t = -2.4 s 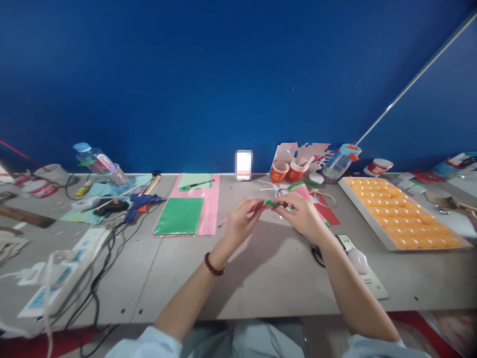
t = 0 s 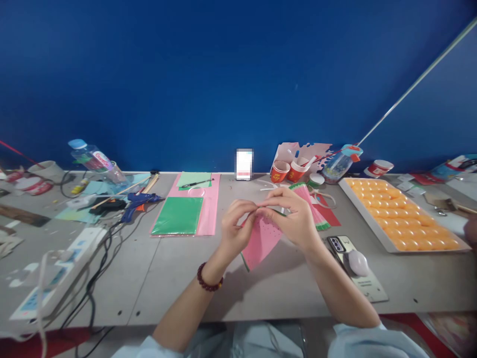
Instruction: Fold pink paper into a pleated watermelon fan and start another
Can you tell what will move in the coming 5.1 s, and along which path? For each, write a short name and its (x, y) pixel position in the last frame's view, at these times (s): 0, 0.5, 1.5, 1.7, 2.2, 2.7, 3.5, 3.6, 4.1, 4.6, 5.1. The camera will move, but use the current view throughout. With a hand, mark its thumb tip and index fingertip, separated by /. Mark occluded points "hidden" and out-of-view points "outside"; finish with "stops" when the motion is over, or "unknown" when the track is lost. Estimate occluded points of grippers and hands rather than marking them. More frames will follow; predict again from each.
pink pleated paper with green edges: (262, 237) (274, 215) (258, 220) (255, 214) (250, 217) (241, 234) (243, 190) (240, 182) (253, 184) (255, 188) (257, 186)
left hand: (258, 211)/(261, 214) (244, 216)/(242, 199) (242, 206)/(247, 201) (250, 200)/(254, 187) (243, 200)/(248, 202) (245, 199)/(245, 191) (239, 186)/(232, 178) (238, 187)/(237, 178) (246, 205)/(251, 181) (249, 210)/(260, 187) (250, 213)/(261, 188)
right hand: (260, 208)/(258, 206) (298, 188)/(299, 189) (260, 207)/(258, 202) (253, 199)/(252, 195) (249, 204)/(254, 200) (254, 199)/(257, 199) (255, 193)/(254, 194) (251, 195)/(249, 195) (251, 198)/(251, 198) (251, 202)/(253, 201) (251, 204)/(259, 200)

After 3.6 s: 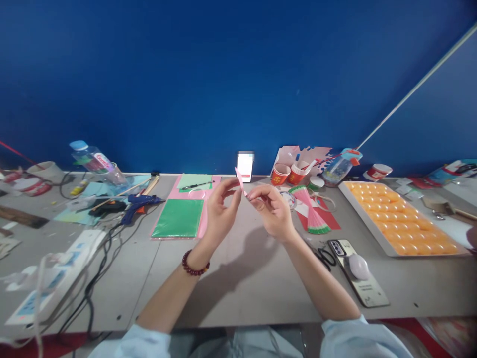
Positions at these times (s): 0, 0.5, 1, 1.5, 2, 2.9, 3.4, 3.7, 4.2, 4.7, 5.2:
pink pleated paper with green edges: (243, 186) (256, 188) (258, 192) (260, 190) (254, 195) (266, 203) (261, 209) (261, 212) (260, 213) (256, 218) (251, 234)
left hand: (241, 190)/(240, 181) (249, 208)/(254, 185) (252, 214)/(264, 191) (253, 217)/(265, 192) (254, 209)/(262, 188) (231, 217)/(230, 210) (229, 218)/(230, 212) (231, 226)/(231, 212) (233, 224)/(233, 220) (225, 219)/(225, 220) (224, 226)/(224, 228)
right hand: (255, 199)/(252, 199) (254, 202)/(254, 202) (254, 206)/(256, 205) (255, 208)/(262, 204) (253, 197)/(261, 196) (302, 192)/(301, 191) (297, 207)/(298, 207) (299, 207)/(298, 207) (298, 209)/(297, 209) (292, 208)/(290, 210) (275, 218)/(276, 220)

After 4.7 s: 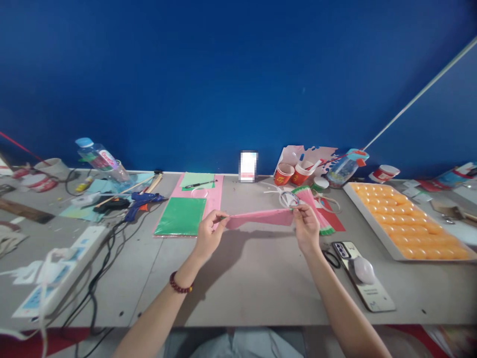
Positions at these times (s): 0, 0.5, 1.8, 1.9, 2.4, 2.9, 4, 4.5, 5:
pink pleated paper with green edges: (259, 218) (254, 234) (252, 252) stops
left hand: (227, 218)/(228, 219) (226, 225)/(226, 227) (217, 244)/(222, 242) (217, 244)/(221, 243) (225, 248)/(233, 247) (223, 255)/(235, 250) (240, 261)/(244, 243) (245, 262)/(248, 243) (244, 259)/(249, 242)
right hand: (295, 209)/(294, 211) (278, 218)/(279, 220) (282, 240)/(277, 239) (282, 241)/(277, 241) (281, 242)/(271, 241) (281, 249)/(271, 250) (263, 256)/(260, 242) (262, 258)/(256, 244) (259, 257)/(255, 242)

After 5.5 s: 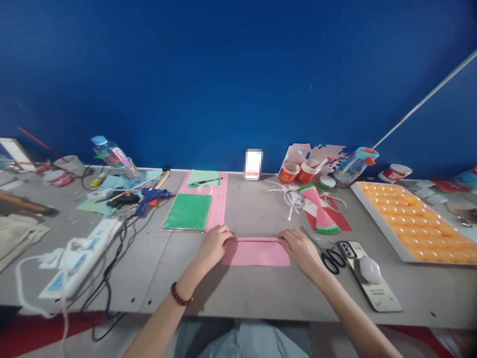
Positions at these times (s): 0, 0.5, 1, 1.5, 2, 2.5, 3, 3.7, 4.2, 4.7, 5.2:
left hand: (230, 237)/(236, 240) (257, 257)/(265, 243) (271, 261)/(274, 245) (282, 267)/(281, 244) (280, 266)/(280, 246) (278, 263)/(275, 241) (279, 265)/(275, 242) (275, 264)/(269, 244) (265, 262)/(262, 244) (247, 273)/(250, 242) (237, 252)/(244, 235)
right hand: (283, 239)/(278, 239) (287, 247)/(277, 243) (288, 247)/(279, 241) (287, 246)/(279, 241) (287, 247)/(280, 243) (290, 250)/(279, 242) (288, 257)/(277, 243) (284, 254)/(276, 242) (281, 255)/(275, 241) stops

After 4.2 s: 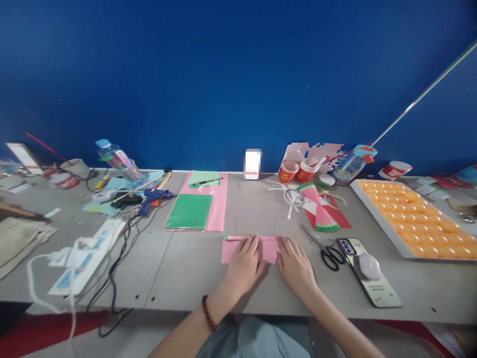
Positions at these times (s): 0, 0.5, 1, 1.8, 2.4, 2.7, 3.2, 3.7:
pink pleated paper with green edges: (257, 250) (257, 250) (257, 250) (256, 252) (255, 221) (253, 231) stops
left hand: (265, 260)/(262, 242) (247, 271)/(250, 240) (237, 250)/(244, 234) (228, 239)/(236, 242) (234, 232)/(236, 235) (231, 244)/(235, 246) (248, 243)/(253, 242) (243, 241)/(247, 242)
right hand: (281, 253)/(275, 239) (280, 252)/(273, 238) (278, 252)/(273, 239) (282, 238)/(277, 242) (288, 231)/(281, 230) (282, 241)/(278, 243) (282, 240)/(278, 241) (282, 235)/(279, 238)

